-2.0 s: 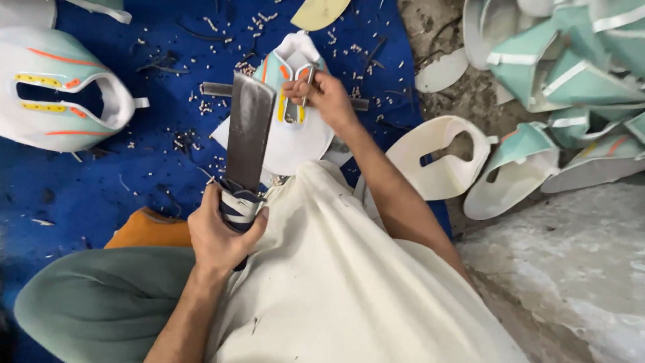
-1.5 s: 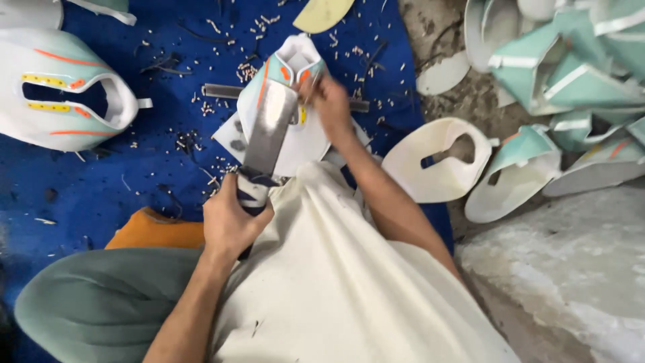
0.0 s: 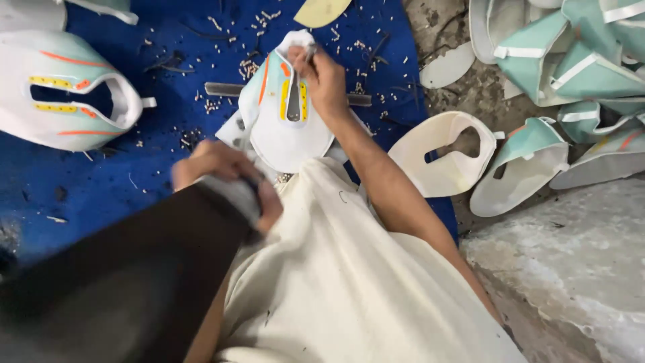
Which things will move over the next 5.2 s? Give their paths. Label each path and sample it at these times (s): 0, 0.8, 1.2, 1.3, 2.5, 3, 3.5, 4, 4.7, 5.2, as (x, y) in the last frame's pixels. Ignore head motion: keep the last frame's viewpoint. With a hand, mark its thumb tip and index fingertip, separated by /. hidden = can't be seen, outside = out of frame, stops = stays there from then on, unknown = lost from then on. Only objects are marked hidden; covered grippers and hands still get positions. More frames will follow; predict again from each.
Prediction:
flat steel bar with wrapped handle: (151, 267) (285, 109) (210, 169) (180, 183) (200, 152) (199, 147) (218, 131) (224, 115) (221, 203) (223, 251)
slim metal hole punch: (307, 55) (289, 80) (280, 92) (282, 85) (288, 62) (290, 57) (300, 42) (297, 30) (362, 45) (348, 85)
left hand: (272, 180)/(228, 163) (283, 160)/(260, 142) (250, 220)/(220, 215) (242, 234)/(209, 220) (265, 196)/(236, 191) (265, 192)/(227, 182) (261, 187)/(221, 180) (256, 172)/(229, 166) (237, 235)/(201, 228) (254, 117)/(223, 100)
right hand: (295, 57)/(296, 53) (306, 68)/(305, 61) (273, 93)/(272, 94) (271, 91)/(271, 92) (280, 59)/(277, 62) (284, 55)/(280, 59) (289, 39)/(288, 44) (292, 28)/(284, 34) (367, 38)/(353, 38) (333, 91)/(340, 75)

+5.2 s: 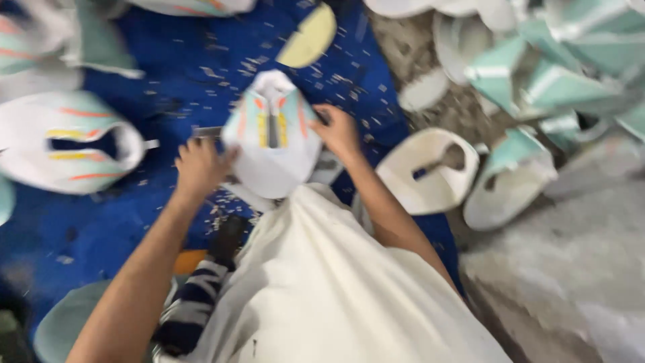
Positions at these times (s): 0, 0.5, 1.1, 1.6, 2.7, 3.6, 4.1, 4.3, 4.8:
flat steel bar with wrapped handle: (210, 277) (210, 277) (210, 277) (210, 277) (210, 277) (210, 277) (214, 268) (204, 224) (260, 186)
slim metal hole punch: (322, 116) (418, 161) (374, 131) (304, 68) (330, 125) (291, 127) (292, 134) (289, 136) (287, 136)
white and mint shoe upper: (427, 171) (429, 170) (298, 96) (249, 85) (268, 139) (281, 138) stops
left hand: (238, 153)/(210, 141) (153, 155)/(160, 158) (233, 185)/(183, 126) (215, 99)/(214, 82) (233, 159)/(209, 132) (231, 238)/(212, 206) (230, 279)/(207, 242) (225, 257)/(178, 216) (272, 217)/(251, 209)
right hand: (309, 123)/(314, 109) (409, 160)/(416, 138) (356, 138)/(366, 121) (298, 81)/(287, 58) (333, 129)/(324, 115) (284, 128)/(283, 125) (291, 138)/(283, 133) (286, 143)/(274, 131) (301, 127)/(297, 123)

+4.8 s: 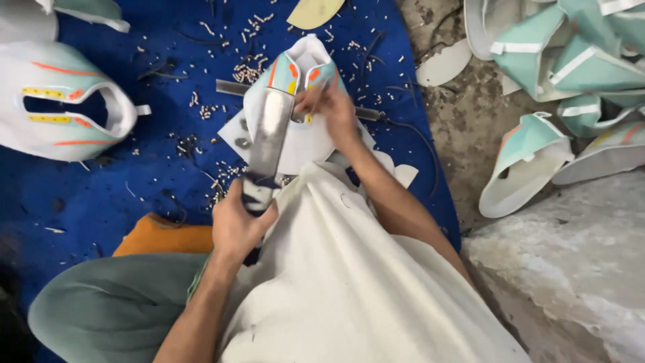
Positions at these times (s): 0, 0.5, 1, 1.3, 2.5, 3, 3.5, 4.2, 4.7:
flat steel bar with wrapped handle: (264, 166) (256, 164) (234, 191) (184, 130) (184, 110) (231, 168) (226, 199) (233, 156) (240, 136)
slim metal hole punch: (292, 109) (290, 109) (297, 86) (308, 59) (313, 50) (313, 65) (270, 120) (291, 64) (296, 57)
left hand: (275, 198)/(252, 189) (273, 193)/(249, 169) (275, 189)/(247, 169) (267, 186)/(235, 179) (273, 184)/(234, 173) (259, 208)/(236, 203) (267, 206)/(239, 189) (258, 193)/(233, 185) (266, 182)/(241, 173)
right hand: (307, 100)/(302, 95) (289, 107)/(282, 96) (289, 92)/(287, 89) (306, 52)/(302, 57) (310, 42)/(305, 48) (315, 60)/(311, 64) (267, 121)/(264, 112) (284, 62)/(277, 68) (288, 51)/(281, 55)

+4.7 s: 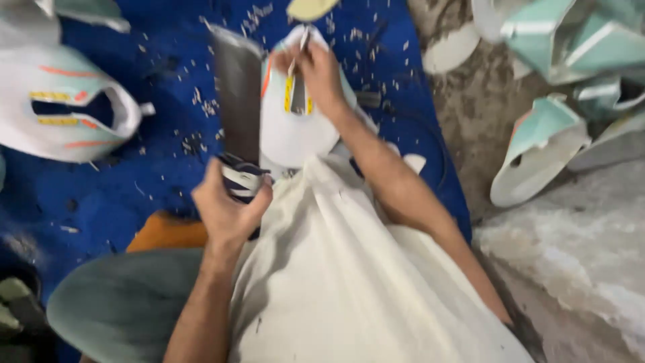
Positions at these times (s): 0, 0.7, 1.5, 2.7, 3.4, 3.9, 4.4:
flat steel bar with wrapped handle: (240, 131) (134, 214) (248, 128) (249, 233) stops
slim metal hole punch: (298, 52) (293, 45) (288, 52) outside (341, 167) hidden hidden
dark gray knit shoe upper: hidden hidden hidden hidden (296, 116) (292, 47) (293, 112)
left hand: (268, 178)/(243, 169) (257, 194)/(217, 177) (263, 168)/(238, 160) (199, 161)/(205, 162) (316, 183)/(299, 130) (251, 44)/(243, 22) (257, 164)/(282, 143)
right hand: (290, 47)/(284, 51) (288, 43)/(286, 50) (280, 58)/(279, 54) outside (313, 187)/(333, 111) (338, 84)/(337, 58) (334, 162)/(316, 139)

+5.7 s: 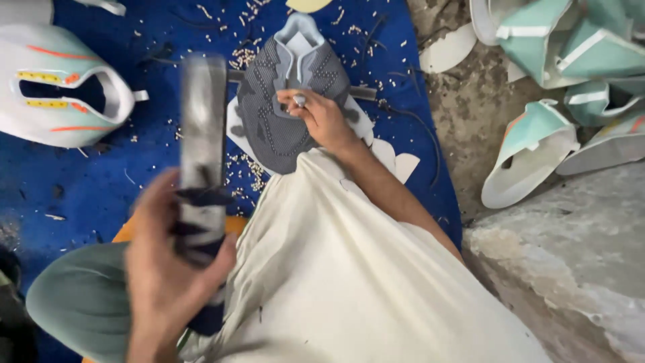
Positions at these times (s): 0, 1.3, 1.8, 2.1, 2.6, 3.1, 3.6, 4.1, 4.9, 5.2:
flat steel bar with wrapped handle: (203, 187) (247, 126) (266, 122) (253, 157) (160, 254) (207, 150) (249, 142) (253, 136) (193, 191) (250, 118)
slim metal hole punch: (299, 102) (313, 60) (324, 39) (299, 71) (307, 48) (287, 87) hidden hidden (294, 43) (293, 56)
left hand: (234, 238)/(173, 176) (271, 186)/(239, 176) (277, 176)/(249, 166) (278, 166)/(251, 148) (267, 188)/(215, 167) (251, 208)/(218, 205) (261, 185)/(236, 174) (259, 181)/(239, 169) (249, 191)/(205, 177) (264, 163)/(242, 151)
right hand: (293, 109)/(283, 94) (310, 49)/(307, 51) (325, 34)/(316, 37) (291, 71)/(293, 67) (300, 41)/(299, 44) (279, 83)/(277, 81) (278, 109)/(270, 102) (272, 96)/(266, 87) (284, 41)/(282, 44) (279, 63)/(279, 52)

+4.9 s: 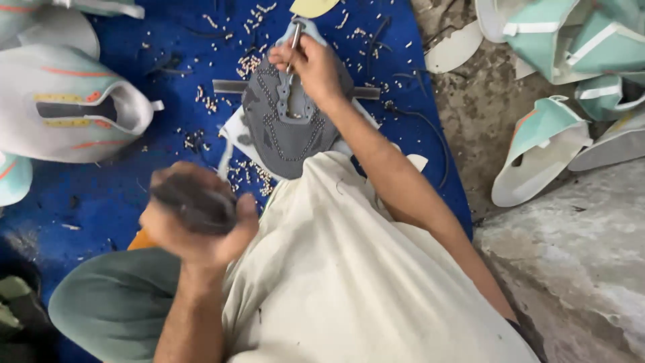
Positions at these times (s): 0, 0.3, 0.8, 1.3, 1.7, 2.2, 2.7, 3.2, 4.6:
flat steel bar with wrapped handle: (192, 200) (250, 124) (264, 98) (241, 241) (235, 243) (235, 243) (235, 243) (235, 243) (249, 152)
slim metal hole punch: (293, 47) (293, 61) (346, 74) (394, 87) (546, 155) (342, 146) (332, 152) (323, 156) (315, 73)
dark gray knit shoe upper: (294, 106) (294, 106) (294, 106) (294, 106) (315, 68) hidden hidden hidden hidden
white and mint shoe upper: (539, 149) (539, 149) (539, 149) (539, 149) (549, 151) (320, 84) (307, 30) (294, 110) (302, 112)
left hand: (250, 196)/(206, 183) (266, 167)/(244, 156) (268, 151)/(239, 142) (254, 217)/(227, 189) (282, 47)/(260, 19) (281, 97)/(275, 87) (255, 51)/(271, 33) (282, 191)/(296, 158) (273, 201)/(247, 199)
right hand: (283, 46)/(281, 49) (279, 67)/(278, 57) (278, 61)/(273, 46) (401, 81)/(391, 77) (538, 137)/(568, 148) (332, 151)/(333, 137) (346, 32)/(338, 19) (331, 150)/(319, 130) (315, 67)/(312, 70)

